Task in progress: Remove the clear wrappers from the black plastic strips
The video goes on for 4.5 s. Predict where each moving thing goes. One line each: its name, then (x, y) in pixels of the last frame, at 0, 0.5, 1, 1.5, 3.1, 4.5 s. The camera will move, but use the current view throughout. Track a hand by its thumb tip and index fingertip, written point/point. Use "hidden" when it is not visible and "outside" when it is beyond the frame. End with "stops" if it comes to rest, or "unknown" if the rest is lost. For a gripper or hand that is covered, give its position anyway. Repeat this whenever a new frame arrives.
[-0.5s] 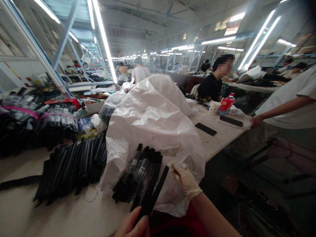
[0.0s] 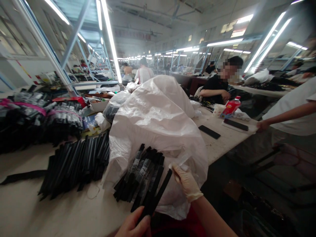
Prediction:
bunch of black plastic strips: hidden (142, 190) (143, 189) (137, 174) hidden hidden
black plastic strip: hidden (160, 179) (158, 180) (145, 170) hidden hidden
black plastic strip: hidden hidden hidden hidden (156, 191) (155, 182)
clear plastic wrappers: (181, 163) (170, 176) (161, 186) (163, 177) (173, 167) (164, 180)
right hand: (174, 164)/(173, 169) (152, 191)/(150, 190) (157, 176)/(154, 180) (157, 171)/(152, 174) (168, 163)/(166, 167) (155, 176)/(152, 181)

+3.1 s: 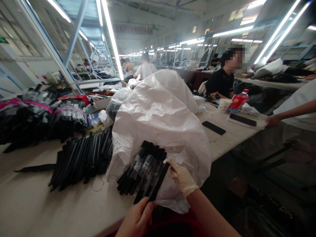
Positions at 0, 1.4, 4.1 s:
black plastic strip: (157, 186) (156, 177) hidden
clear plastic wrappers: (174, 163) (165, 175) (161, 173)
left hand: (152, 203)/(154, 215) (146, 193)/(146, 205) (106, 172)/(108, 174)
right hand: (169, 159)/(168, 163) (156, 171)/(153, 176) (160, 177)/(159, 172)

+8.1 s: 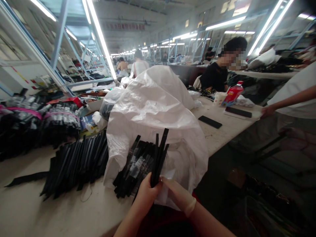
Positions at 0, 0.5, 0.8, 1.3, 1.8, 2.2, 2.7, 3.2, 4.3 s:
bunch of black plastic strips: (158, 161) (150, 161) (145, 166) (143, 177) (147, 173) (135, 171) (126, 177) (127, 154) (127, 178)
black plastic strip: hidden hidden hidden (157, 182) (156, 177) (155, 172) (146, 182) hidden hidden
clear plastic wrappers: (164, 184) (162, 177) (171, 168) (173, 161) (162, 178) (156, 182) (161, 164) (159, 166) (169, 162)
left hand: (161, 182)/(160, 180) (156, 181)/(155, 179) (148, 185)/(149, 185) (145, 199)/(144, 193) (146, 196)/(146, 191) (140, 191)/(139, 191) (138, 196)/(137, 200) (123, 163)/(124, 166) (130, 198)/(131, 194)
right hand: (163, 179)/(157, 179) (159, 174)/(155, 175) (166, 164)/(165, 171) (168, 155)/(170, 162) (151, 177)/(149, 176) (150, 174)/(142, 173) (157, 164)/(151, 168) (162, 159)/(156, 160) (165, 155)/(166, 163)

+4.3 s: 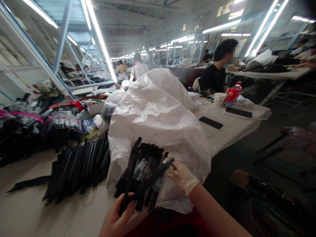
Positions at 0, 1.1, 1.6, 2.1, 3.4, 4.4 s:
bunch of black plastic strips: (129, 181) (131, 176) (128, 174) (132, 176) (124, 183) (125, 188)
black plastic strip: (152, 180) (155, 179) (151, 179) (152, 172) hidden hidden
clear plastic wrappers: (171, 163) hidden (170, 163) (160, 177) (169, 165) (176, 165)
left hand: (133, 201)/(134, 197) (134, 199)/(133, 197) (137, 191)/(138, 190) (138, 193)/(137, 197) (129, 200)/(130, 195) (123, 208)/(123, 201)

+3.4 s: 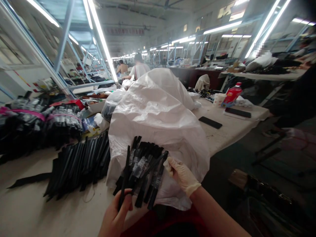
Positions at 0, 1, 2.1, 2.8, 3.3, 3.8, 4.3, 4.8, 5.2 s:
bunch of black plastic strips: (125, 179) (125, 184) (123, 194) (128, 191) (137, 185) (142, 175) hidden hidden hidden
black plastic strip: hidden (145, 182) (147, 195) (147, 194) (155, 180) (156, 176) hidden hidden hidden
black plastic strip: hidden hidden hidden hidden hidden hidden (122, 156) (145, 177) (158, 169)
clear plastic wrappers: (169, 163) (175, 163) (179, 168) (176, 172) (161, 176) (147, 190) hidden hidden hidden
left hand: (130, 195)/(131, 191) (124, 203)/(123, 197) (123, 215)/(125, 208) (127, 210)/(129, 205) (140, 197)/(140, 204) (140, 193)/(141, 195) (123, 168)/(124, 167) (149, 186)/(152, 188) (162, 179)/(164, 180)
right hand: (168, 158)/(168, 166) (170, 159)/(168, 172) (171, 167)/(174, 183) (167, 177)/(169, 190) (158, 169)/(149, 178) (149, 177)/(137, 183) (178, 153)/(177, 146) (177, 154)/(176, 154) (172, 184)/(172, 183)

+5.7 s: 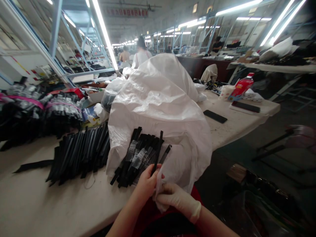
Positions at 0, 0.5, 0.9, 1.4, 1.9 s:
black plastic strip: (157, 155) (161, 179) (161, 182) (163, 180) (157, 176)
clear plastic wrapper: (160, 183) (177, 157) (177, 156) (187, 154) (160, 170)
left hand: (161, 168)/(163, 168) (155, 199)/(156, 207) (153, 201)/(157, 199) (155, 193)/(157, 203) (150, 191)/(152, 201)
right hand: (156, 199)/(156, 199) (175, 155)/(175, 163) (173, 152)/(173, 155) (168, 160)/(169, 164) (156, 176)/(154, 175)

